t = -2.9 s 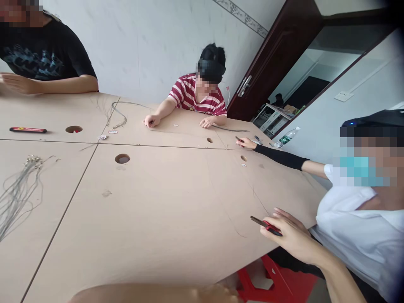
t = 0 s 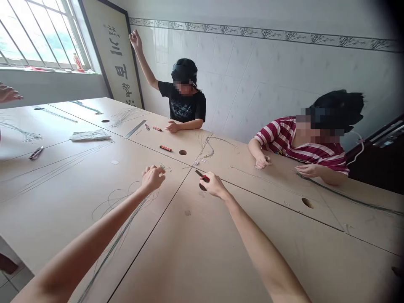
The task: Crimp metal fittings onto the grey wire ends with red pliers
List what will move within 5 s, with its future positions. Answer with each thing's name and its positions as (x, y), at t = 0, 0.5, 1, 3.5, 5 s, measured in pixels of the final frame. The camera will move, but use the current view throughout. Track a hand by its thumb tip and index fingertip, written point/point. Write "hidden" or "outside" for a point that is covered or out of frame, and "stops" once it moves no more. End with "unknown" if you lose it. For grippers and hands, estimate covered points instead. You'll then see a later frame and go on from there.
red-handled pliers: (203, 177) (203, 182) (180, 181) hidden (254, 217)
single thin grey wire: hidden hidden (167, 177) hidden (231, 243)
left hand: (168, 176)/(167, 174) (171, 172)/(169, 169) (175, 175)/(173, 172) (145, 181)/(146, 183) (181, 248)/(182, 244)
right hand: (199, 180)/(201, 179) (194, 177)/(193, 179) (175, 171)/(174, 174) unknown

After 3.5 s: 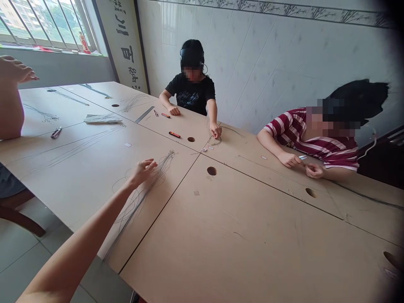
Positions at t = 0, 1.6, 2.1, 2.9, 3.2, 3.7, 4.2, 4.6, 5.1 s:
red-handled pliers: hidden (264, 191) (291, 207) (297, 214) (290, 203) (283, 197) (275, 188) (273, 192) (275, 192)
single thin grey wire: hidden (242, 210) (259, 209) (265, 214) (258, 208) (253, 205) (247, 201) (246, 202) (249, 204)
left hand: (157, 162)/(156, 165) (198, 211)/(198, 209) (267, 186)/(261, 196) (275, 190)/(271, 200) (272, 185)/(271, 197) (263, 181)/(263, 193) (255, 175)/(256, 183) (253, 179)/(249, 188) (255, 183)/(252, 191)

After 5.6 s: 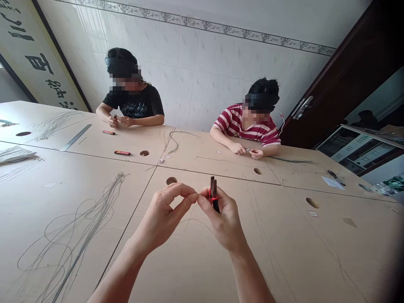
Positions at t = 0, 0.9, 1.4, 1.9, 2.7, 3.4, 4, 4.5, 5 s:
red-handled pliers: (213, 197) (215, 196) (214, 196) (214, 198) (215, 197) (213, 197) (213, 198) (211, 199) (202, 210)
left hand: (194, 195)/(195, 203) (192, 191)/(193, 201) (192, 192)/(193, 201) (194, 196)/(195, 204) (197, 195)/(198, 202) (195, 191)/(193, 200) (199, 193)/(197, 201) (194, 198)/(191, 207) (187, 213)/(186, 218)
right hand: (198, 195)/(201, 204) (200, 198)/(199, 202) (200, 197)/(200, 201) (202, 198)/(198, 198) (203, 195)/(205, 202) (201, 197)/(203, 204) (202, 196)/(204, 202) (201, 198)/(201, 203) (196, 212)/(198, 217)

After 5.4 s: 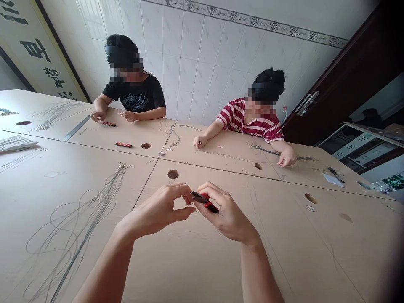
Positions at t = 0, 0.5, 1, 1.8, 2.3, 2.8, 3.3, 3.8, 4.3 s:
red-handled pliers: (204, 200) (214, 193) (211, 194) (213, 195) (213, 193) (213, 193) (212, 194) stops
left hand: (192, 205)/(193, 205) (194, 194)/(194, 199) (190, 195)/(190, 202) (194, 193)/(194, 199) (193, 186)/(195, 189) (196, 185)/(194, 192) (196, 188)/(198, 199) stops
right hand: (197, 203)/(196, 207) (203, 192)/(206, 198) (200, 194)/(200, 195) (202, 194)/(204, 198) (203, 192)/(206, 196) (205, 191)/(207, 196) (205, 193)/(206, 198) stops

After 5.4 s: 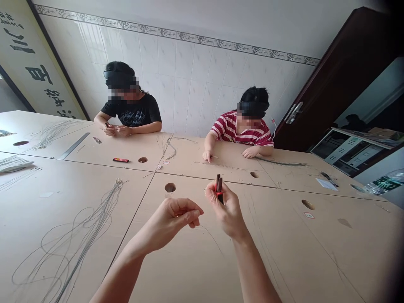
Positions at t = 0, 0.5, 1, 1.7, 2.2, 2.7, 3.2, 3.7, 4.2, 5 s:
red-handled pliers: (219, 191) (255, 169) (223, 186) (220, 214) (219, 238) (223, 183) (204, 206) (213, 194) (212, 198) (215, 203)
single thin grey wire: (202, 222) (194, 232) (195, 258) (166, 214) (167, 214) (197, 218) (173, 206) (192, 210) (193, 242) (196, 222)
left hand: (199, 211)/(202, 219) outside (211, 230)/(222, 226) (125, 198)/(64, 283) (100, 155)/(128, 157) (196, 196)/(205, 220) (143, 167)/(158, 165) (188, 194)/(202, 201) (199, 226)/(209, 244) (157, 220)/(209, 213)
right hand: (209, 188)/(210, 197) (244, 162)/(245, 168) (208, 185)/(211, 194) (220, 197)/(225, 201) (213, 227)/(211, 241) (220, 172)/(220, 177) (204, 193)/(205, 198) (205, 189)/(203, 198) (202, 192)/(201, 201) unknown

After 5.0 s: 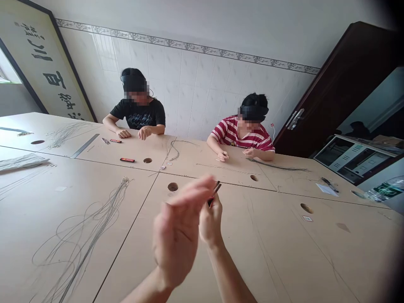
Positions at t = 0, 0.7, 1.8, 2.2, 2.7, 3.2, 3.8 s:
single thin grey wire: (197, 213) (200, 198) stops
left hand: (168, 200)/(208, 194) (193, 194)/(197, 203) (196, 194)/(192, 205) (195, 193)/(192, 202) (194, 195)/(194, 203) (198, 197)/(196, 205) (192, 197)/(192, 200)

